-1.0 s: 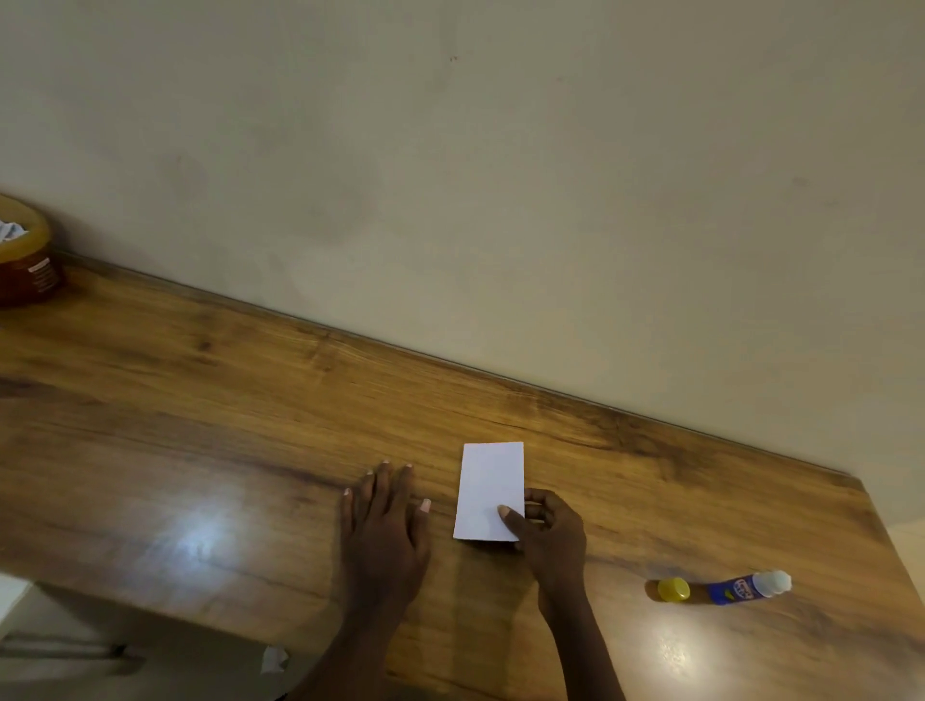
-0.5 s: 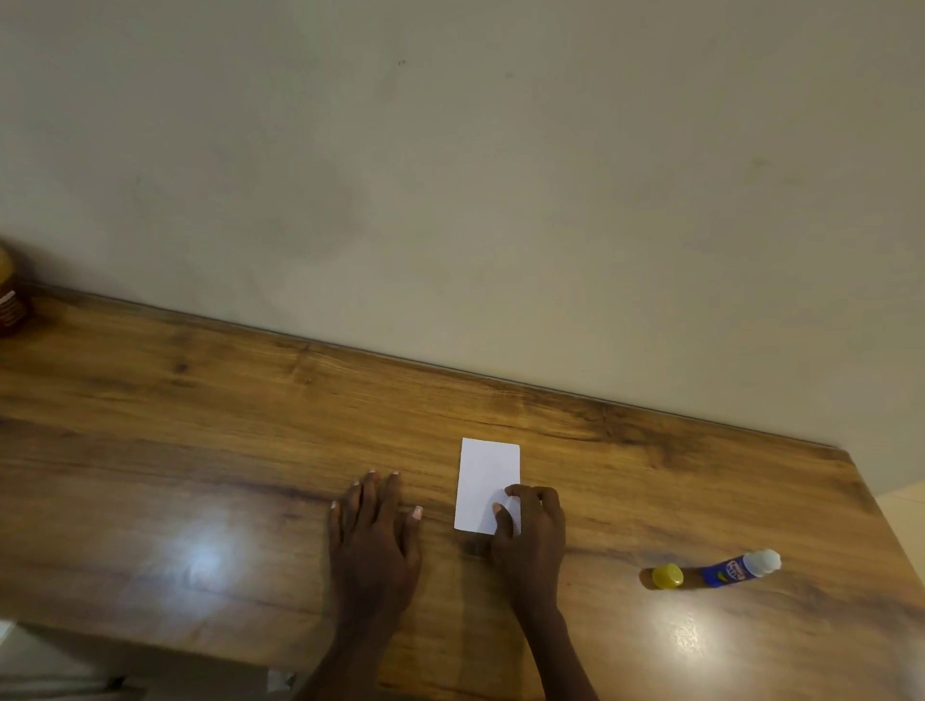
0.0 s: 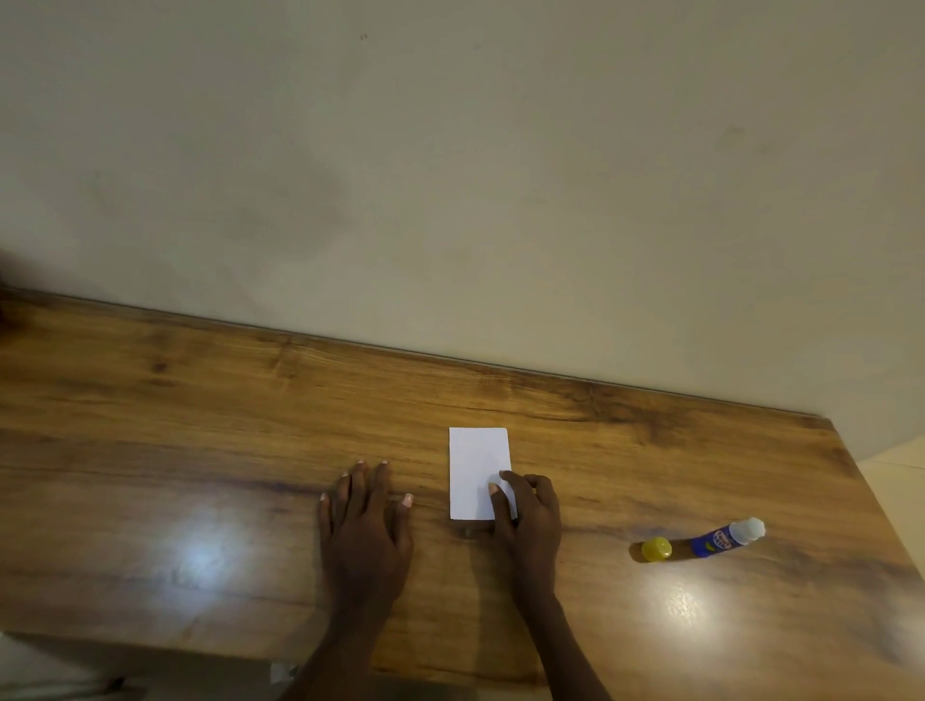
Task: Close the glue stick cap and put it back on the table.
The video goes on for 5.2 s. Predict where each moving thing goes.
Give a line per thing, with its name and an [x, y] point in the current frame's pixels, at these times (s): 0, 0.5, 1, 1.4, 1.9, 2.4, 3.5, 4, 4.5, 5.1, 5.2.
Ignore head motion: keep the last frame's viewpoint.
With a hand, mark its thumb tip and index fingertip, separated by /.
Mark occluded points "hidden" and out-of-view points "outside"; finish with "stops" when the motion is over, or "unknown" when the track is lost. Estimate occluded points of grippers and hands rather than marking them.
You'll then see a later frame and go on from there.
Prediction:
blue glue stick: [727, 538] [727, 538] [727, 538] [712, 532] [721, 442] [747, 277] [797, 134] [782, 134] [860, 101] outside outside
yellow glue stick cap: [656, 549] [656, 549] [656, 549] [636, 533] [613, 434] [738, 214] [746, 65] [763, 49] [833, 15] outside outside
left hand: [405, 502]/[382, 463] [413, 507]/[386, 455] [668, 576]/[627, 477] [649, 548]/[632, 496] [636, 448]/[620, 417] [795, 251]/[771, 213] [824, 105]/[804, 54] [836, 73]/[786, 49] [902, 57]/[889, 19] outside outside
right hand: [492, 493]/[502, 475] [536, 494]/[554, 474] [728, 554]/[788, 540] [690, 542]/[698, 523] [677, 436]/[682, 431] [652, 316]/[651, 303] [838, 251]/[730, 253] [803, 224]/[705, 207] [863, 232]/[749, 213] outside/[774, 248] [908, 251]/[782, 231]

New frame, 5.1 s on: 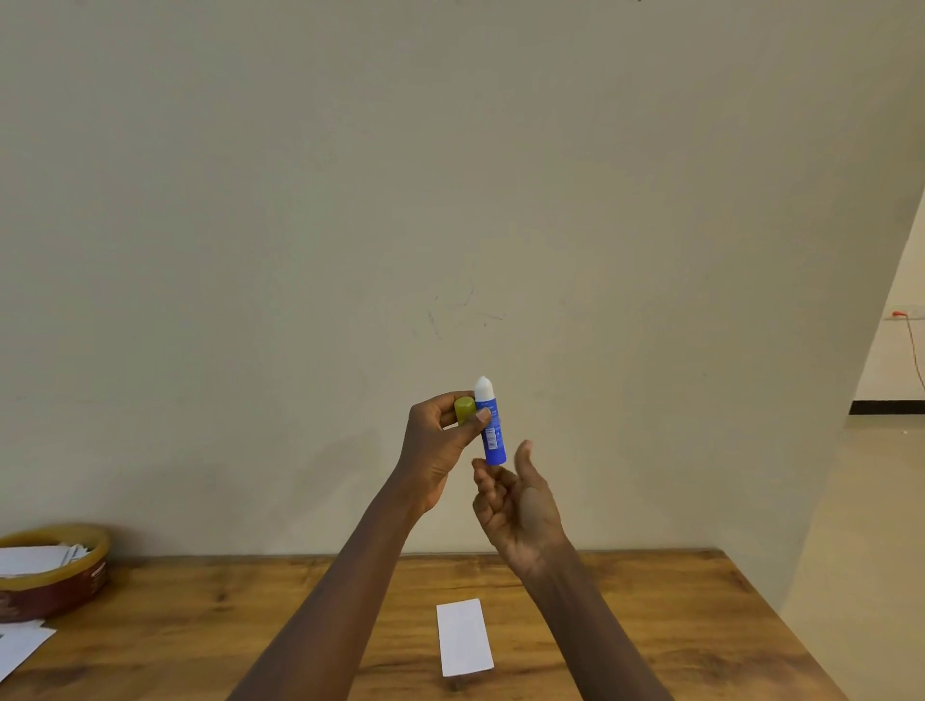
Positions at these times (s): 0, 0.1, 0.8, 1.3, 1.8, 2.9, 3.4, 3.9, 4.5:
blue glue stick: [490, 422] [491, 419] [499, 418] [501, 418] [496, 420] [496, 422] [500, 423] [481, 438] [470, 445]
left hand: [486, 411]/[483, 398] [487, 410]/[485, 396] [493, 407]/[492, 393] [495, 403]/[495, 394] [489, 408]/[488, 399] [493, 408]/[490, 407] [485, 406]/[489, 402] [479, 396]/[496, 409] [471, 405]/[483, 417]
right hand: [510, 444]/[478, 453] [505, 448]/[481, 448] [520, 447]/[489, 452] [526, 442]/[495, 450] [511, 447]/[494, 443] [516, 437]/[480, 454] [509, 456]/[495, 451] [490, 468]/[485, 462] [474, 469]/[468, 462]

